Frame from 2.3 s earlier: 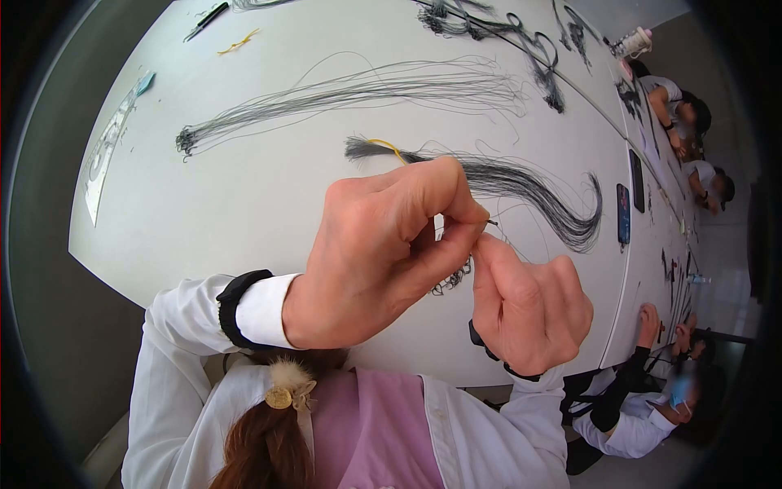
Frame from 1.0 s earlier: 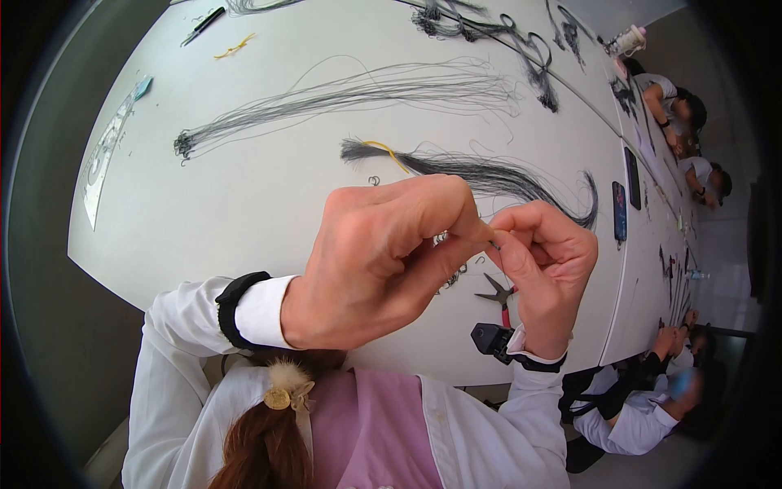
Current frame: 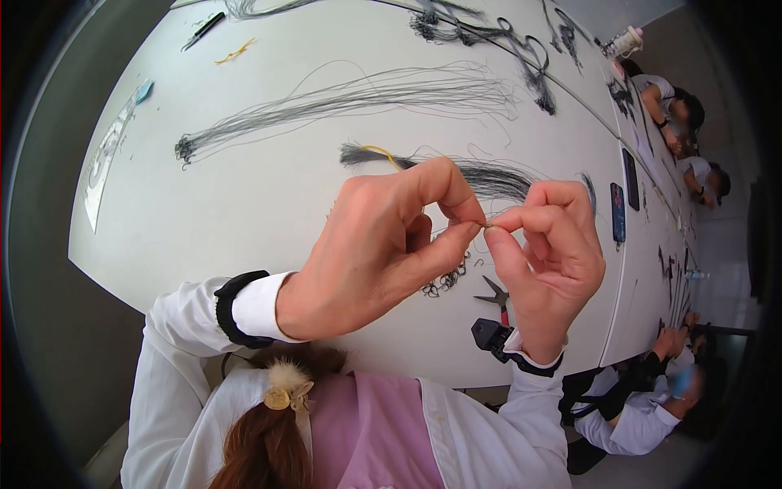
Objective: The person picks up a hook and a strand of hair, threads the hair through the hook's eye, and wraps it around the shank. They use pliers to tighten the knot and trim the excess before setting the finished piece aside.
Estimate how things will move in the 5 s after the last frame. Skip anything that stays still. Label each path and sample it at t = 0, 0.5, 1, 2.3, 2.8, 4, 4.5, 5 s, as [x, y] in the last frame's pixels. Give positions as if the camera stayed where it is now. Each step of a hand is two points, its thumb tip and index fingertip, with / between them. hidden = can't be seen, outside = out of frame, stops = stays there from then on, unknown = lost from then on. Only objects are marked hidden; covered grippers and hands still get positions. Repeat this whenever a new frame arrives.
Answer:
small metal hook: [485, 225] [479, 223] [470, 196] [351, 49] [463, 167] [487, 246] [481, 239] [478, 239]
single thin dark strand: [491, 227] [483, 224] [488, 201] [341, 224] [487, 195] [492, 245] [487, 243] [483, 243]
left hand: [453, 228]/[452, 224] [471, 233]/[456, 235] [458, 192]/[451, 200] [343, 43]/[340, 62] [439, 174]/[426, 170] [459, 252]/[456, 245] [463, 237]/[456, 233] [459, 235]/[454, 230]
right hand: [489, 237]/[498, 224] [487, 235]/[497, 223] [492, 220]/[506, 208] [389, 340]/[371, 335] [444, 322]/[438, 309] [499, 256]/[506, 252] [484, 246]/[499, 242] [485, 243]/[496, 241]

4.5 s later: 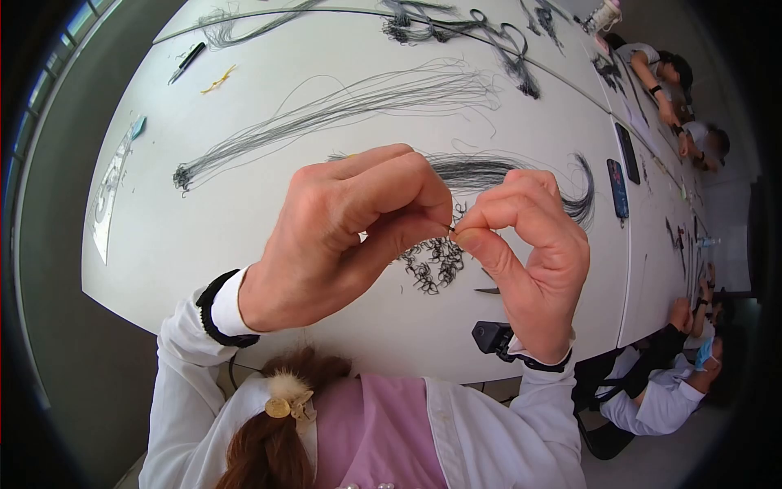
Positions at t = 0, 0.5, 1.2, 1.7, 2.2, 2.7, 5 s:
small metal hook: [451, 230] [449, 230] [460, 246] [461, 241] [466, 253] [467, 256] [465, 243]
single thin dark strand: [457, 232] [455, 233] [466, 248] [466, 243] [472, 253] [472, 256] [470, 244]
left hand: [433, 230]/[422, 226] [430, 228]/[421, 224] [446, 255]/[433, 248] [450, 255]/[435, 250] [438, 269]/[432, 265] [437, 271]/[434, 270] [444, 248]/[441, 240]
right hand: [457, 236]/[471, 230] [459, 234]/[469, 230] [479, 251]/[484, 236] [470, 248]/[480, 237] [470, 256]/[482, 243] [472, 265]/[479, 247] [465, 246]/[479, 238]

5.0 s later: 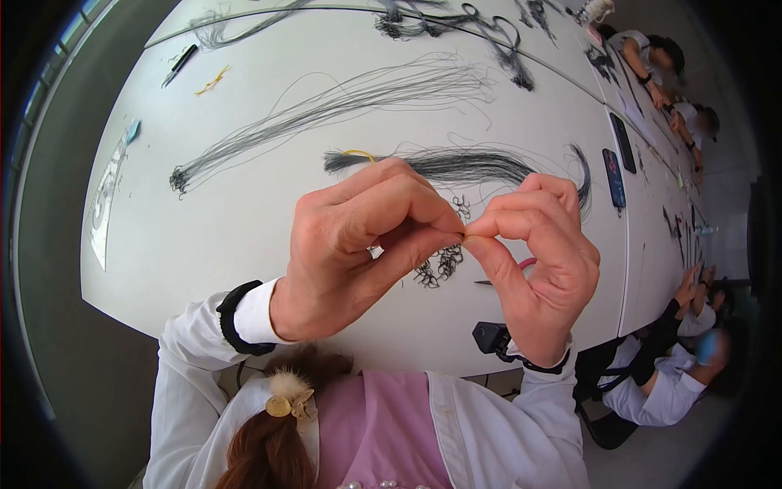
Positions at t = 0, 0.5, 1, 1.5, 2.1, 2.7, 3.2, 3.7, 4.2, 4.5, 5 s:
red-handled pliers: [518, 269] [518, 269] [518, 269] [506, 280] [531, 279] [516, 269] [514, 272] [514, 276] [552, 271] [612, 262] [649, 284]
small metal hook: [464, 235] [463, 234] [453, 230] [448, 236] [448, 237] [450, 238] [450, 241] [451, 246] [440, 226] [415, 202] [387, 183]
single thin dark strand: [469, 235] [468, 234] [487, 238] [478, 238] [476, 247] [460, 243] [458, 247] [461, 250] [483, 231] [512, 210] [528, 218]
left hand: [443, 240]/[440, 232] [441, 241]/[439, 234] [432, 233]/[430, 235] [434, 237]/[430, 235] [434, 244]/[422, 238] [438, 245]/[424, 239] [438, 247]/[424, 241] [428, 248]/[427, 242] [419, 230]/[414, 225] [399, 209]/[387, 206] [374, 190]/[360, 190]
right hand: [464, 238]/[478, 229] [467, 239]/[482, 230] [516, 253]/[528, 229] [511, 312]/[525, 266] [524, 287]/[550, 256] [522, 282]/[533, 252] [521, 283]/[531, 254] [520, 296]/[529, 261] [550, 297]/[559, 261] [604, 283]/[613, 262] [643, 288]/[648, 280]

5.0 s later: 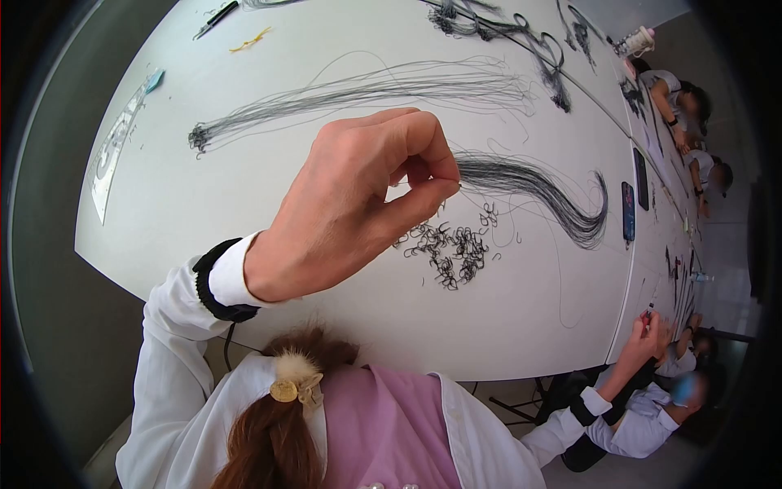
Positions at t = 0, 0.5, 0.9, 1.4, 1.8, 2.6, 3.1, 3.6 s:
red-handled pliers: [646, 319] [658, 333] [653, 346] [511, 318] [504, 299] [510, 289] stops
small metal hook: [459, 185] [447, 184] [435, 159] [439, 164] [466, 227] stops
single thin dark strand: [556, 238] [554, 238] [542, 247] [518, 269] [505, 246] [480, 238] stops
left hand: [442, 188]/[430, 186] [429, 190]/[416, 188] [426, 169]/[401, 162] [427, 172]/[411, 165] [451, 238]/[454, 199] [444, 245]/[454, 169] [457, 244]/[441, 162] [459, 242]/[438, 169]
right hand: [640, 321]/[646, 315] [646, 343]/[656, 334] [642, 351]/[650, 350] [507, 341]/[525, 318] [491, 316]/[520, 284] [483, 242]/[486, 241] [483, 247]/[489, 253] [481, 247]/[486, 254]

